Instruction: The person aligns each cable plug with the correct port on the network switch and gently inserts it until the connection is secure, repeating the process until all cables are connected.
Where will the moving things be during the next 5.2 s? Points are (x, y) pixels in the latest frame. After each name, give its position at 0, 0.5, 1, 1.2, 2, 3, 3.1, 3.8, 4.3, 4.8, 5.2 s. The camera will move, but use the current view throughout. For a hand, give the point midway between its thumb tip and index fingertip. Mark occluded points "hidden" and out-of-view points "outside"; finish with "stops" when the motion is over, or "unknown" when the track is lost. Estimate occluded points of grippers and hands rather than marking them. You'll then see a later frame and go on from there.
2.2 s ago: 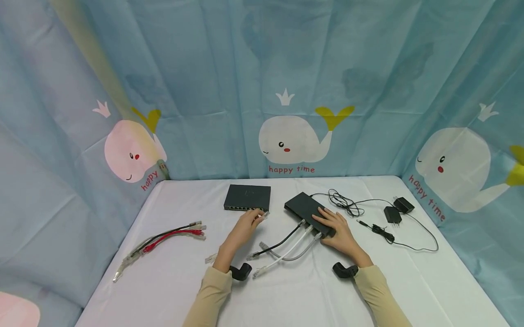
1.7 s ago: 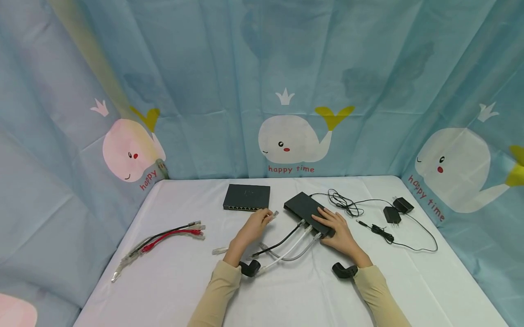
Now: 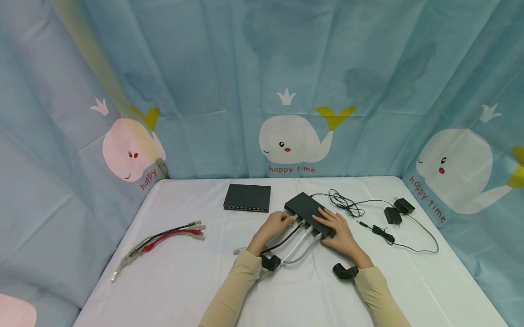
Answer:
white ethernet cable: (287, 222) (288, 221) (288, 221) (289, 221) (290, 221) (289, 220) (289, 221) (284, 226) (272, 235) stops
left hand: (288, 223) (290, 222) (288, 222) (290, 221) (293, 219) (290, 220) (290, 220) (282, 223) (270, 225) (249, 223) (234, 223)

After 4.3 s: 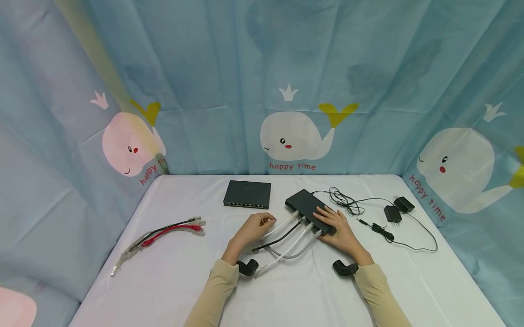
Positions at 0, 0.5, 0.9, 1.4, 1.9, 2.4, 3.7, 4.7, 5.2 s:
red ethernet cable: (169, 231) (169, 231) (169, 231) (169, 231) (169, 231) (170, 230) (201, 216) (226, 213) (241, 212)
left hand: (270, 223) (249, 220) (234, 219) (212, 219) (195, 222) (187, 227) (198, 218) (224, 216) (237, 214)

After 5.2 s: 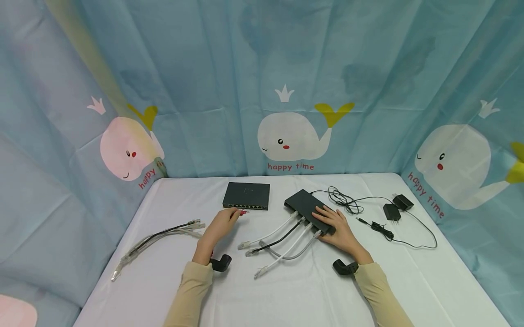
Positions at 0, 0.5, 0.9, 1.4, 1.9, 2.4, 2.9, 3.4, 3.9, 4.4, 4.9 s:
red ethernet cable: (240, 213) (256, 210) (266, 208) (267, 214) (271, 215) (275, 214) (277, 217) (277, 216) (280, 212) stops
left hand: (236, 215) (250, 213) (260, 211) (272, 212) (279, 213) (282, 215) (281, 215) (283, 212) (283, 208) (285, 205) (286, 205)

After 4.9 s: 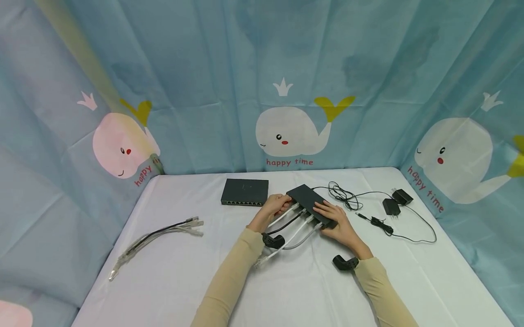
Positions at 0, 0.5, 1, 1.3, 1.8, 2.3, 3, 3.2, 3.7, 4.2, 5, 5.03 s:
black network switch: (312, 205) (312, 205) (312, 205) (312, 205) (311, 206) (311, 205) (311, 205) (312, 205) (311, 205) (315, 202) (321, 197) (322, 197)
right hand: (314, 220) (313, 221) (314, 221) (313, 222) (312, 218) (313, 219) (312, 219) (312, 219) (309, 221) (315, 220) (321, 213) (322, 213)

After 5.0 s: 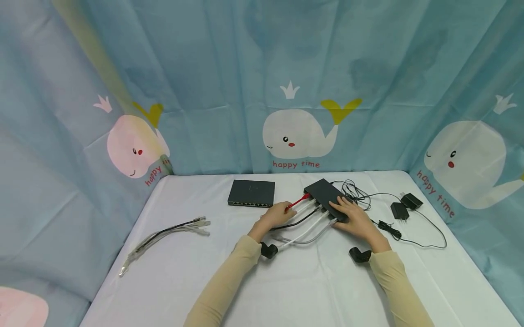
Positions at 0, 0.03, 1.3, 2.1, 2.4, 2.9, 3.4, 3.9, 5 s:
black network switch: (327, 199) (328, 199) (341, 192) (347, 189) stops
white ethernet cable: (299, 209) (299, 209) (307, 199) (311, 192) (306, 194) stops
red ethernet cable: (292, 205) (292, 205) (305, 188) stops
left hand: (290, 213) (290, 212) (304, 219) (302, 204) (298, 200) (292, 202) (283, 199) (264, 194) (231, 194)
right hand: (327, 216) (328, 215) (339, 207) (342, 202) (341, 201) (341, 202) (325, 201) (300, 196) (265, 203)

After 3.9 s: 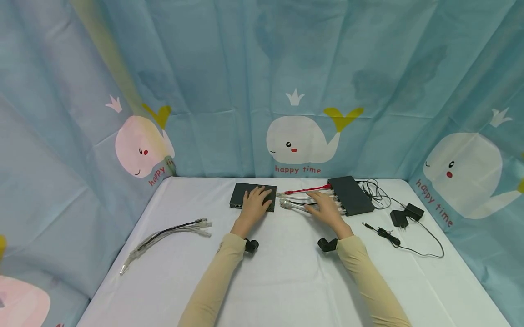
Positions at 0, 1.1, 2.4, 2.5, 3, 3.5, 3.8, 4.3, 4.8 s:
black network switch: (252, 196) (255, 196) (255, 199) (255, 201) (256, 205) (260, 210) (261, 215) (264, 221) (265, 222)
left hand: (266, 196) (234, 196) (237, 200) (237, 203) (238, 210) (241, 217) (243, 221) (245, 231) (245, 234)
right hand: (301, 200) (267, 206) (267, 209) (268, 210) (271, 214) (275, 220) (277, 221) (281, 224) (287, 228)

